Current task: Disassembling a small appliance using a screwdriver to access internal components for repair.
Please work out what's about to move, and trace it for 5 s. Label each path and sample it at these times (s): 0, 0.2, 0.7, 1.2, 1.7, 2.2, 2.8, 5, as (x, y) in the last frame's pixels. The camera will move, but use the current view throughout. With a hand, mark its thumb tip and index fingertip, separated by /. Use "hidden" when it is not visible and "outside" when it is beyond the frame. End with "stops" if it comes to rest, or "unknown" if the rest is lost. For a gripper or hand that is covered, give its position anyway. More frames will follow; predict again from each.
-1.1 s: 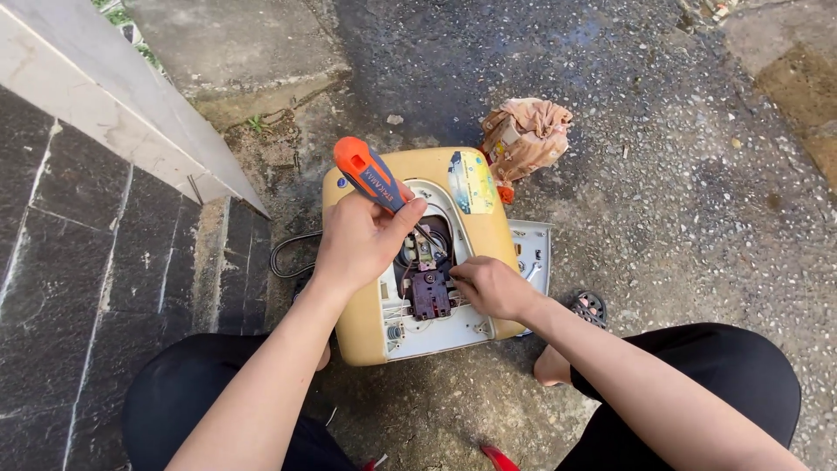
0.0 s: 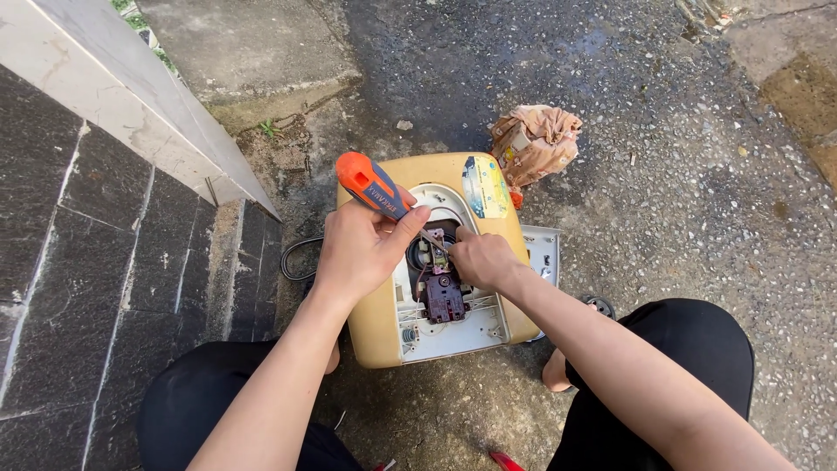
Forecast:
orange and grey screwdriver: (383, 196) (373, 198) (378, 200) (365, 193) (365, 190) (367, 191) (369, 185) (443, 288)
left hand: (422, 210)/(412, 205) (412, 210)/(402, 207) (415, 213)/(405, 208) (406, 206)/(395, 201) (406, 203)/(396, 198) (408, 203)/(399, 199) (409, 199)/(399, 194) (441, 295)/(456, 271)
right hand: (457, 261)/(459, 260) (458, 266)/(454, 264) (460, 269)/(461, 263) (451, 245)/(450, 246) (451, 267)/(445, 264) (455, 270)/(443, 262) (454, 278)/(446, 276) unknown

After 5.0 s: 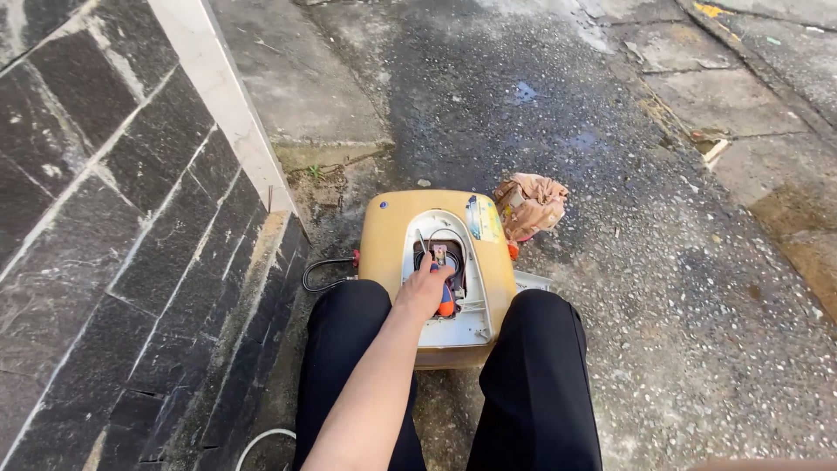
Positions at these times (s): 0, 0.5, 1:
orange and grey screwdriver: (439, 283) (437, 280) (434, 306)
left hand: (437, 290)/(452, 274) (455, 303)/(442, 274) (452, 390)/(457, 340)

